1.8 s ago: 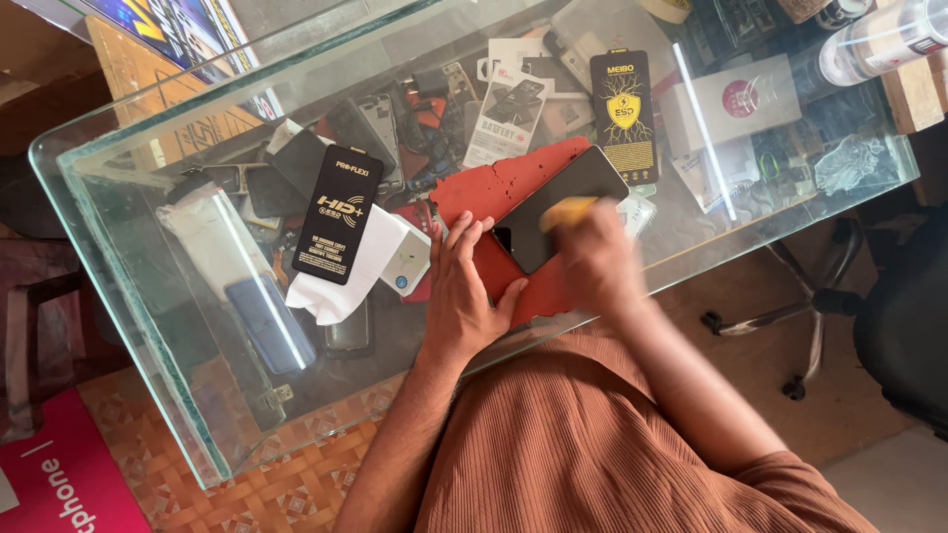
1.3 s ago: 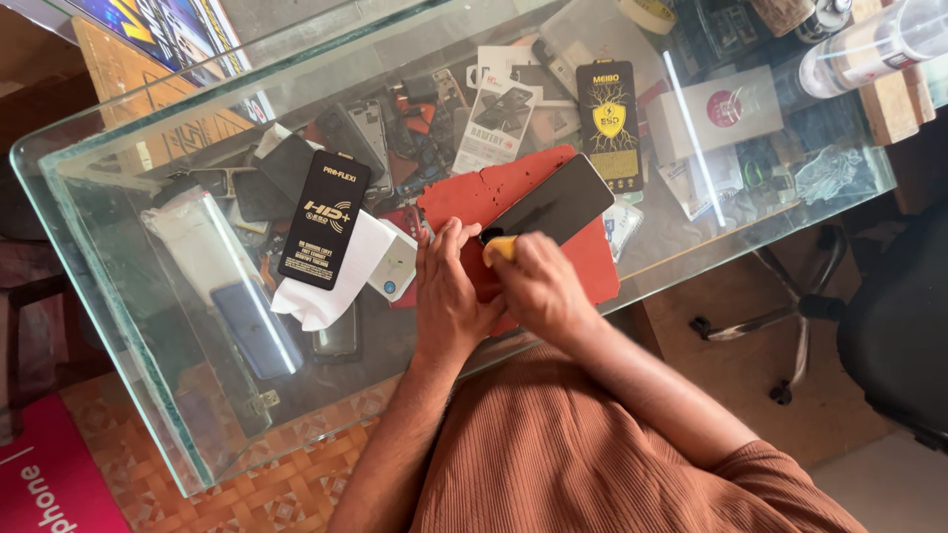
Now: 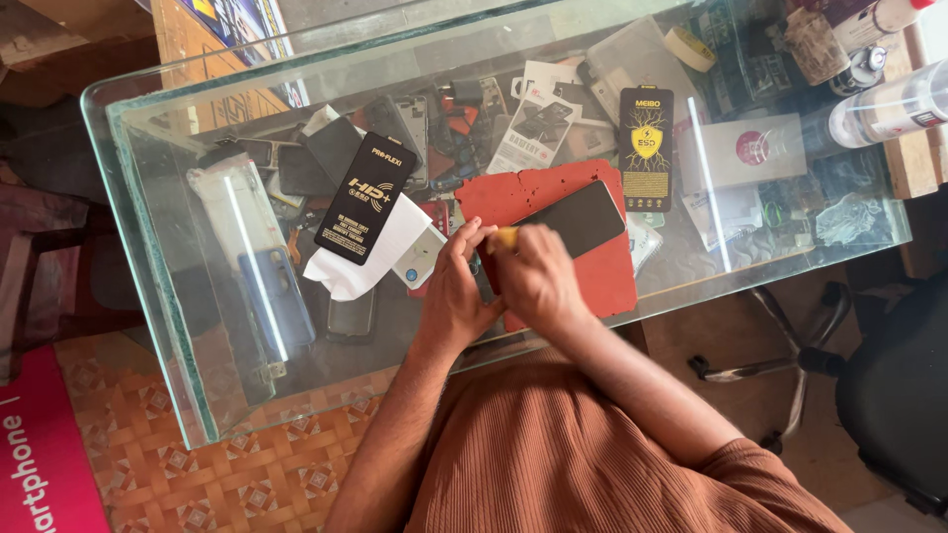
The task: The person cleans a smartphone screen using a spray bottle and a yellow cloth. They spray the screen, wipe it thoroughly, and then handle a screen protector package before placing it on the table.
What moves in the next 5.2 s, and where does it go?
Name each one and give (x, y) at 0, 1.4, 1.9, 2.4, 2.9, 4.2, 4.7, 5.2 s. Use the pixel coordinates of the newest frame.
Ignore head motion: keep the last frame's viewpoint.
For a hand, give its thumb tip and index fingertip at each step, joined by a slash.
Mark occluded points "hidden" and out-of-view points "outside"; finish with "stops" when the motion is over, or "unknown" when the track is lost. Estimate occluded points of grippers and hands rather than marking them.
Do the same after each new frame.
yellow cloth: (505, 237) (548, 211) (582, 240) (608, 238) (578, 242) (559, 218) (518, 232) (610, 212)
black smartphone: (557, 228) (545, 239) (552, 233) (557, 235) (555, 234) (539, 242) (558, 231) (547, 238)
left hand: (516, 287)/(476, 223) (521, 295)/(471, 227) (520, 300)/(477, 229) (494, 297)/(474, 227) (492, 297)/(473, 229) (487, 299)/(469, 227) (490, 296)/(474, 228) (484, 300)/(466, 226)
right hand: (508, 254)/(505, 242) (542, 239)/(534, 216) (578, 258)/(570, 249) (601, 251)/(593, 237) (569, 259)/(568, 249) (551, 234)/(551, 231) (517, 257)/(514, 252) (604, 223)/(597, 218)

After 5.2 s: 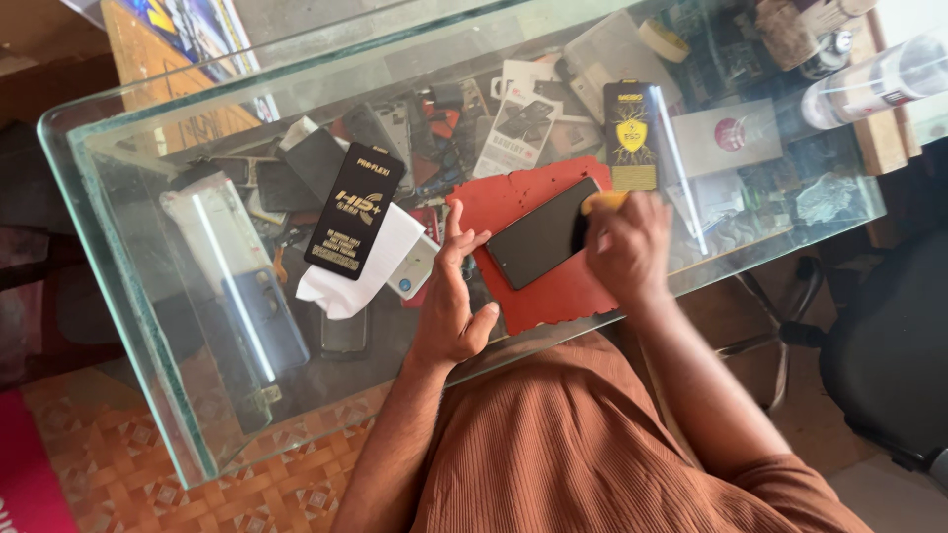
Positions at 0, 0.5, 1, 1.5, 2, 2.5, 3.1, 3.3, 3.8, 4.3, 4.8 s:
yellow cloth: (604, 201) (587, 187) (592, 180) (615, 179) (530, 253) (523, 246) (577, 186) (555, 205) (540, 227) (526, 275) (537, 257)
right hand: (599, 213)/(592, 209) (572, 197)/(569, 187) (575, 192)/(573, 179) (603, 195)/(599, 182) (531, 270)/(530, 263) (529, 258)/(520, 250) (567, 192)/(574, 205) (550, 223)/(554, 233) (537, 245)/(547, 255) (543, 275)/(545, 273) (542, 272)/(542, 272)

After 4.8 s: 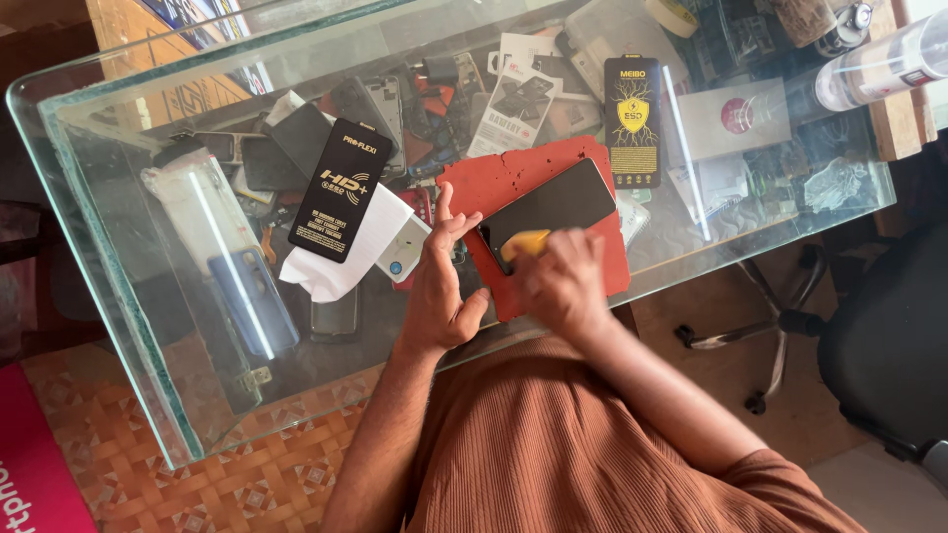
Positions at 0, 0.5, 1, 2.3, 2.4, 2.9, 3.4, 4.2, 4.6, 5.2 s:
yellow cloth: (526, 244) (551, 214) (600, 181) (567, 173) (632, 143) (644, 175) (634, 186) (538, 211) (551, 196) (529, 213)
left hand: (478, 283)/(460, 214) (482, 286)/(454, 211) (478, 286)/(456, 214) (480, 286)/(452, 209) (478, 286)/(456, 211) (478, 283)/(452, 207) (514, 277)/(461, 210) (507, 268)/(463, 209) stops
right hand: (531, 260)/(530, 260) (547, 232)/(549, 242) (593, 189)/(592, 191) (558, 185)/(567, 193) (611, 158)/(609, 157) (619, 191)/(614, 189) (619, 197)/(614, 190) (535, 230)/(533, 227) (541, 219)/(530, 208) (533, 236)/(517, 221)

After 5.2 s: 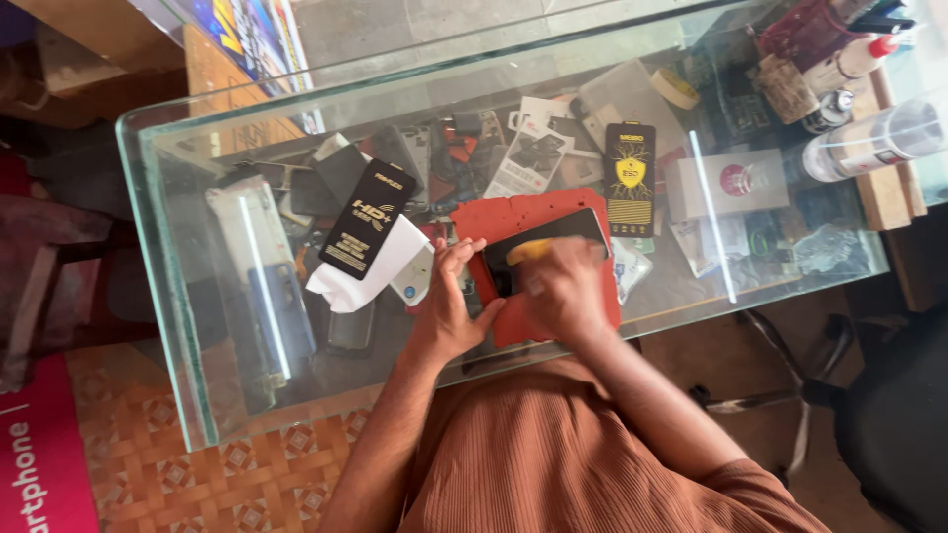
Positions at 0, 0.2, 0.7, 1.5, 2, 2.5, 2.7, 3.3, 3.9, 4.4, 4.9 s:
yellow cloth: (529, 252) (537, 245) (536, 243) (496, 250) (540, 222) (609, 222) (533, 278) (497, 268) (532, 229) (562, 253) (673, 374)
left hand: (501, 298)/(471, 246) (501, 298)/(471, 246) (509, 297)/(473, 245) (504, 297)/(470, 245) (506, 301)/(470, 243) (506, 301)/(469, 244) (498, 304)/(472, 244) (492, 303)/(469, 248) (491, 298)/(464, 246) (493, 301)/(465, 247) (468, 291)/(448, 252)
right hand: (531, 273)/(517, 258) (535, 262)/(531, 262) (539, 256)/(533, 247) (514, 267)/(505, 256) (517, 248)/(509, 238) (592, 236)/(588, 221) (535, 304)/(532, 299) (497, 285)/(491, 268) (530, 254)/(526, 248) (559, 265)/(559, 268) (669, 376)/(669, 372)

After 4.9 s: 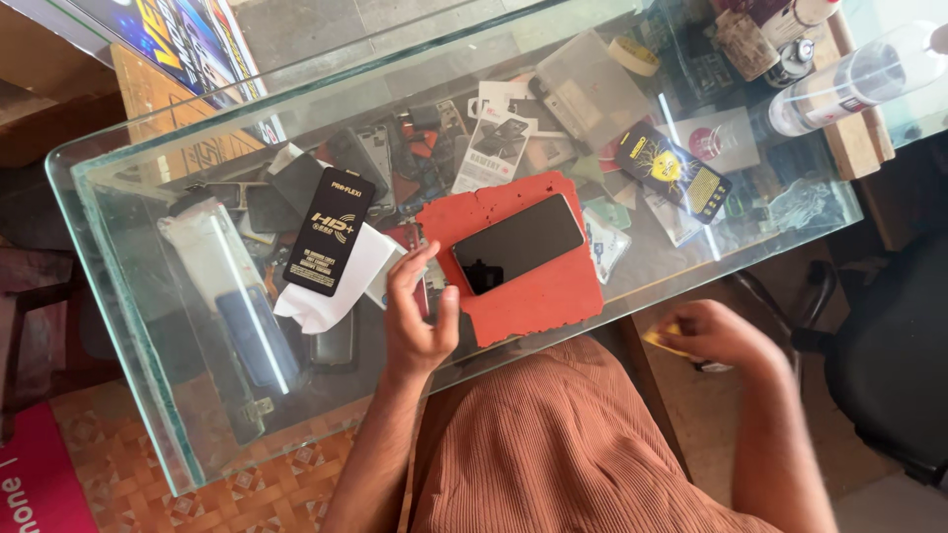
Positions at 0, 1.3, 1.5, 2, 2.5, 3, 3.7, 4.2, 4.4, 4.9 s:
yellow cloth: (667, 339) (649, 213) stops
black smartphone: (518, 244) (547, 245) (547, 247) (547, 247) (547, 247) (547, 247) (553, 246) (550, 244) (548, 246) (555, 239)
black HD+ screen protector card: (330, 231) (383, 234) (449, 234) (742, 129) (753, 167) (546, 249) (544, 246) (629, 189) (556, 243) (533, 254)
white paper sleeve: (344, 286) (412, 277) (469, 303) (695, 246) (696, 234) (696, 226) hidden hidden hidden hidden
left hand: (449, 288)/(423, 252) (377, 272)/(357, 274) (443, 286)/(430, 285) (674, 238)/(645, 220) (717, 257)/(659, 213) (502, 290)/(472, 266) (511, 295)/(480, 265) stops
right hand: (663, 342)/(662, 338) (584, 255)/(582, 258) (557, 269)/(532, 244) (788, 123)/(784, 130) (764, 182)/(771, 141) (559, 252)/(562, 208) (551, 245)/(553, 194) (635, 194)/(645, 139) (565, 242)/(561, 181) (539, 257)/(538, 198)

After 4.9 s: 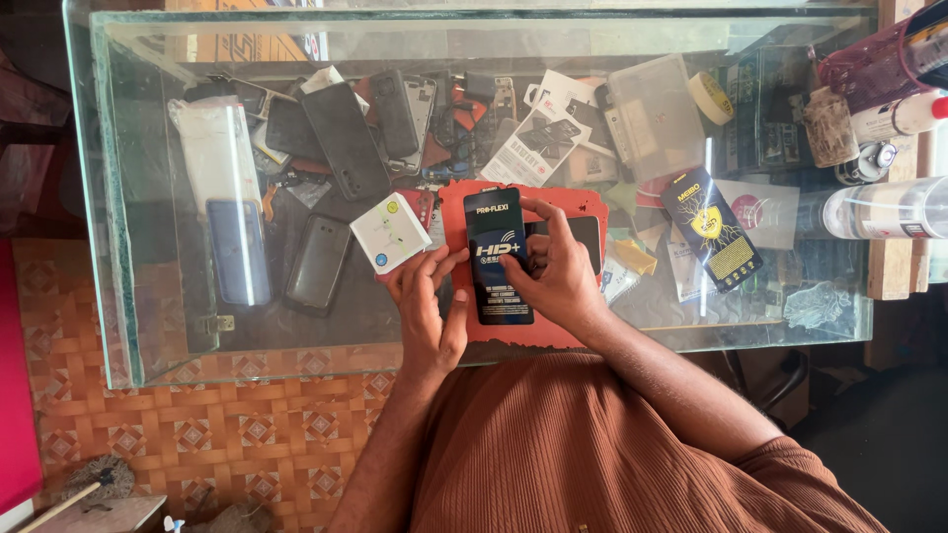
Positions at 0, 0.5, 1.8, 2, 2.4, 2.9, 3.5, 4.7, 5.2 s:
black HD+ screen protector card: (499, 256) (652, 240) (612, 239) (527, 245) (495, 251) (660, 252) (583, 353) (701, 238) (680, 223)
clear glass screen protector: hidden hidden hidden hidden hidden hidden hidden (815, 284) (540, 262)
left hand: (465, 287)/(448, 249) (465, 290)/(448, 250) (462, 293)/(449, 251) (460, 295)/(449, 252) (461, 296)/(450, 252) (456, 294)/(445, 255) (508, 341)/(511, 344) (638, 178)/(618, 167) (476, 323)/(422, 235)
right hand: (506, 261)/(528, 201) (655, 237)/(686, 184) (623, 241)/(651, 188) (536, 247)/(556, 193) (506, 248)/(524, 204) (663, 247)/(690, 211) (618, 396)/(614, 320) (760, 308)/(827, 223) (588, 292)/(603, 207)

